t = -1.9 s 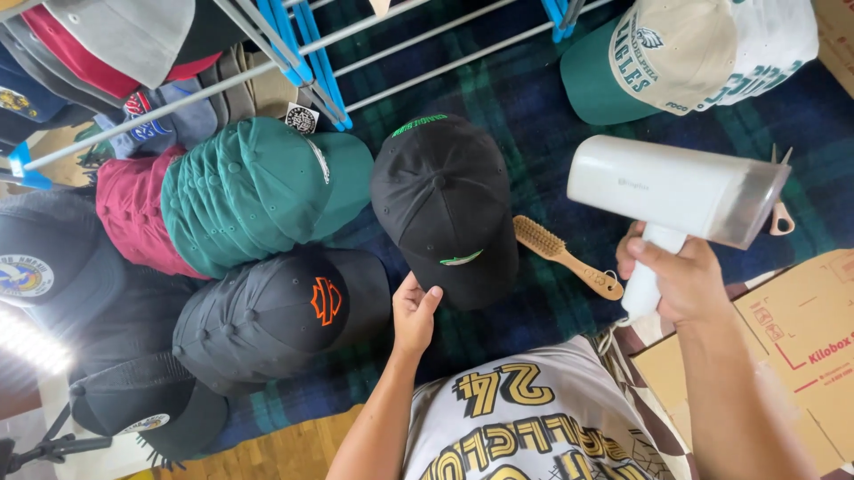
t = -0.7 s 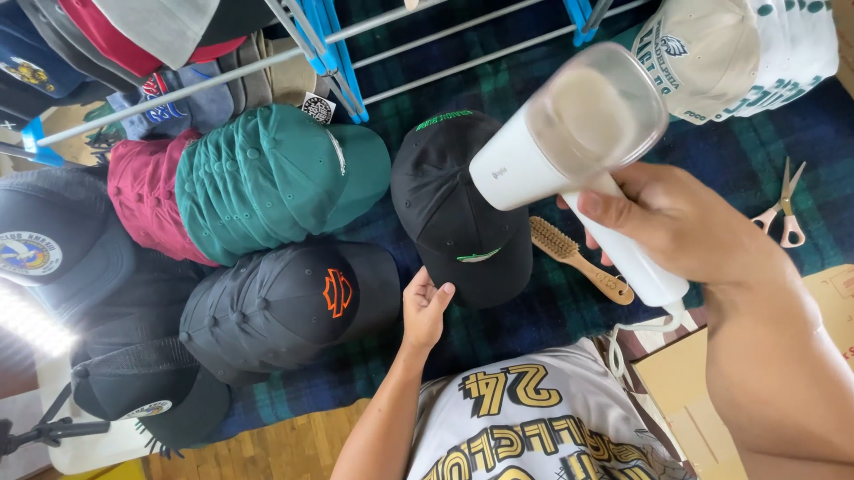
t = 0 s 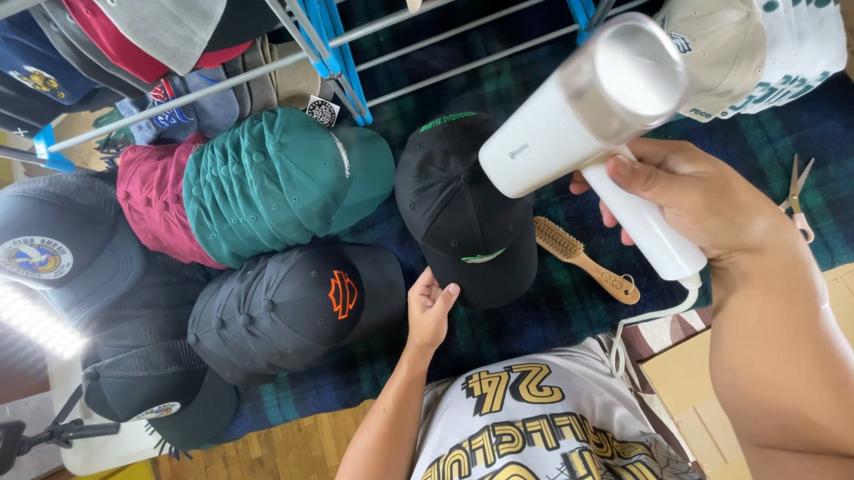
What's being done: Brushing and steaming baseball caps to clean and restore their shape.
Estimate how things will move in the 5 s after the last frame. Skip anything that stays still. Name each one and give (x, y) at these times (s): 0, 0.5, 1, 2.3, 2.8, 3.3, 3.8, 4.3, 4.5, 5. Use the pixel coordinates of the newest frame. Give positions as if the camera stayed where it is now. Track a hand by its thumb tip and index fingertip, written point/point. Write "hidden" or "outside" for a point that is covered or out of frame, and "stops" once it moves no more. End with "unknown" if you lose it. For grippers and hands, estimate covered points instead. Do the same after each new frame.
white handheld garment steamer: (587, 127) (610, 193) (612, 164) (519, 40) (581, 113) (616, 209) (585, 271) (563, 233) (587, 258) (499, 226)
right hand: (608, 162)/(582, 182) (624, 220)/(587, 227) (611, 214)/(593, 200) (533, 87)/(555, 90) (601, 137)/(577, 154) (603, 256)/(587, 244) (549, 308)/(547, 314) (567, 282)/(583, 295) (558, 307)/(584, 321) (505, 273)/(568, 282)

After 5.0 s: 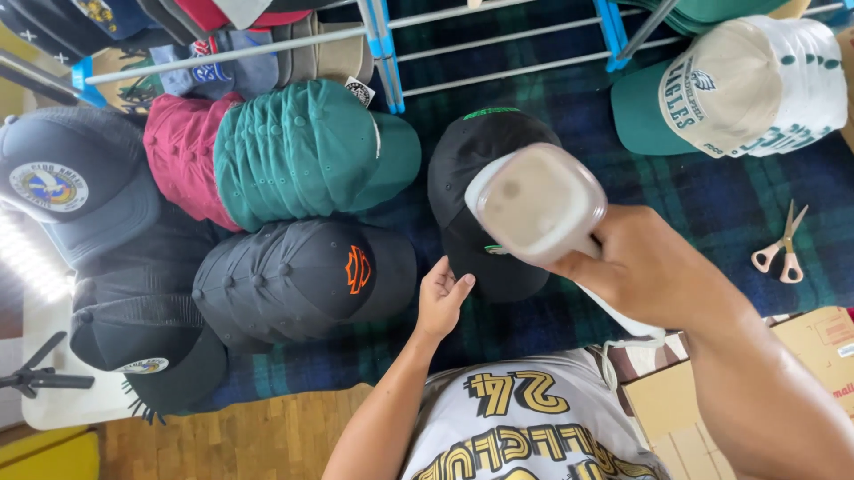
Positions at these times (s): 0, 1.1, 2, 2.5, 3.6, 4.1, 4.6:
white handheld garment steamer: (540, 211) (323, 212) (429, 54) (487, 54) (621, 56) (621, 62) (612, 160)
right hand: (542, 255)/(600, 272) (370, 225)/(406, 214) (439, 72)/(507, 84) (505, 82)/(545, 96) (630, 79)/(624, 104) (641, 71)/(622, 109) (642, 168)/(599, 190)

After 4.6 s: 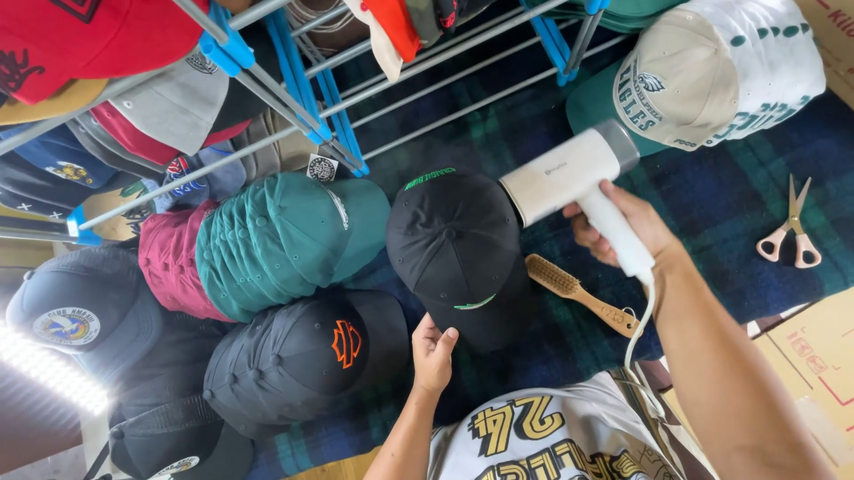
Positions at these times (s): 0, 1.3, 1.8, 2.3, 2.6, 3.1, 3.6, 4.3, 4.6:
white handheld garment steamer: (574, 180) (569, 340) (422, 372) (546, 355) (569, 331) (408, 369) (493, 377) (589, 300) (596, 278)
left hand: (454, 322)/(461, 311) (409, 324)/(428, 307) (365, 341)/(411, 295) (382, 330)/(419, 294) (408, 345)/(419, 312) (410, 382)/(411, 393) (412, 380)/(415, 372) (459, 331)/(425, 300) (460, 332)/(427, 300)
right hand: (605, 183)/(568, 212) (581, 381)/(593, 354) (443, 409)/(464, 376) (535, 422)/(552, 386) (541, 420)/(553, 386) (430, 406)/(452, 375) (531, 417)/(531, 388) (555, 326)/(557, 352) (567, 304)/(565, 325)

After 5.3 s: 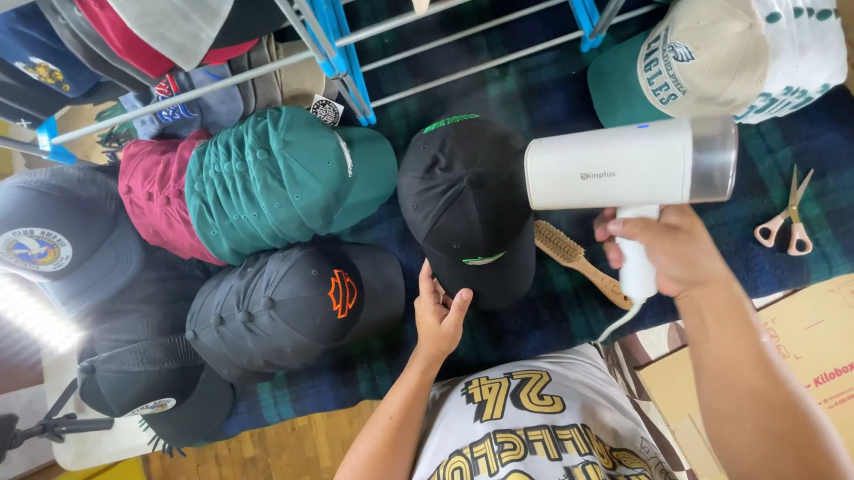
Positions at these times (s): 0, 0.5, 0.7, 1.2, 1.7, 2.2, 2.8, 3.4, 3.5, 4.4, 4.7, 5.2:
white handheld garment steamer: (631, 173) (564, 87) (547, 71) (435, 84) (377, 92) (382, 89) (503, 46) (594, 129) (596, 149) (604, 178) (619, 197) (488, 203)
right hand: (608, 227)/(608, 215) (573, 147)/(605, 147) (560, 117)/(573, 83) (470, 131)/(492, 94) (423, 125)/(438, 89) (432, 121)/(442, 85) (529, 56)/(538, 42) (603, 155)/(593, 160) (603, 178)/(597, 184) (605, 206)/(601, 214) (613, 235)/(610, 232) (530, 246)/(546, 196)

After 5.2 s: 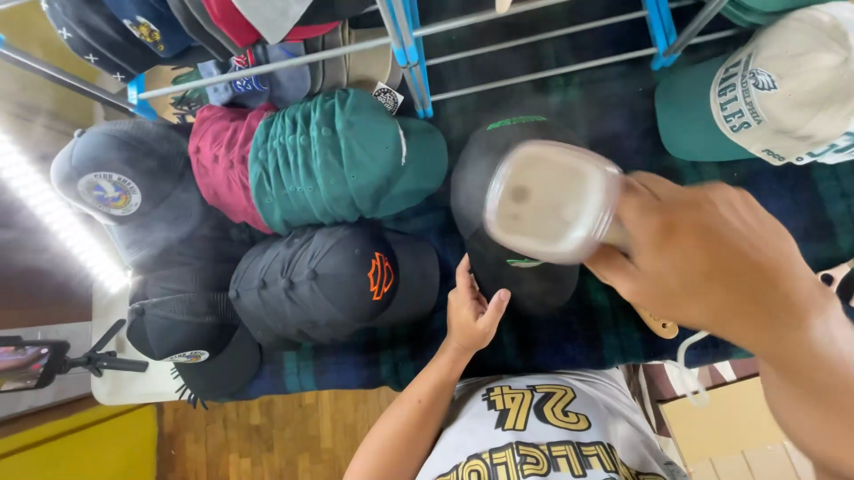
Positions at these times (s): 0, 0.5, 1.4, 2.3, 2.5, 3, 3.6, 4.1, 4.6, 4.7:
white handheld garment steamer: (554, 203) (363, 199) (376, 159) (418, 80) (464, 83) (583, 42) (649, 144) (660, 182) (665, 204) (669, 190)
right hand: (592, 251)/(615, 203) (449, 204)/(454, 197) (402, 161)/(424, 135) (449, 102)/(488, 81) (501, 125)/(537, 94) (602, 58)/(621, 59) (656, 162)/(646, 174) (660, 202)/(645, 207) (655, 228)/(647, 232) (660, 214)/(649, 220)

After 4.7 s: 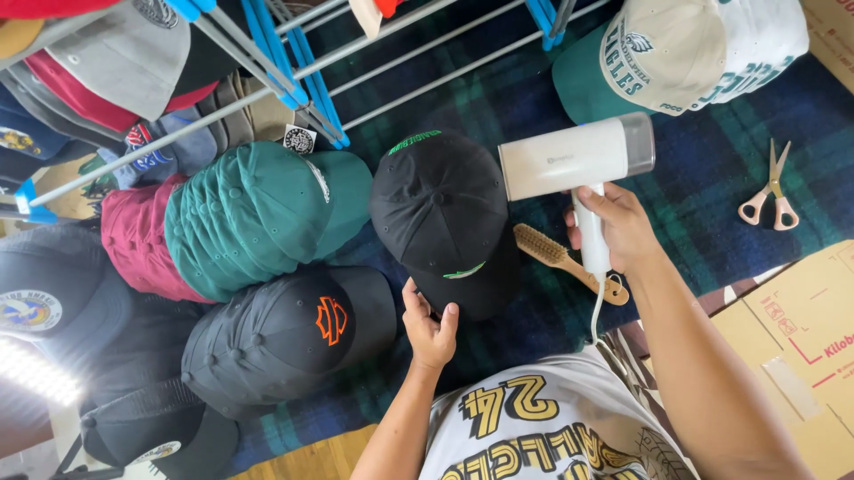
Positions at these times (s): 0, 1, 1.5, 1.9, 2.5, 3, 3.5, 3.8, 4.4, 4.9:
white handheld garment steamer: (579, 165) (481, 346) (558, 304) (558, 301) (548, 284) (593, 223) (666, 176) (664, 173) (656, 181) (656, 181)
wooden bristle brush: (567, 263) (567, 263) (567, 263) (567, 263) (567, 263) (567, 263) (567, 263) (567, 263) (557, 231) (488, 183)
left hand: (451, 304)/(423, 274) (381, 314)/(398, 269) (393, 312)/(406, 270) (431, 300)/(420, 269) (427, 301)/(423, 272) (429, 300)/(423, 271) (431, 301)/(424, 271) (432, 300)/(427, 271) (428, 304)/(426, 278) (430, 305)/(429, 280)
right hand: (576, 190)/(571, 196) (531, 374)/(530, 339) (577, 335)/(610, 334) (545, 319)/(557, 322) (546, 281)/(527, 310) (592, 241)/(584, 251) (674, 189)/(649, 204) (652, 192)/(690, 222) (571, 251)/(574, 249) (508, 205)/(520, 181)

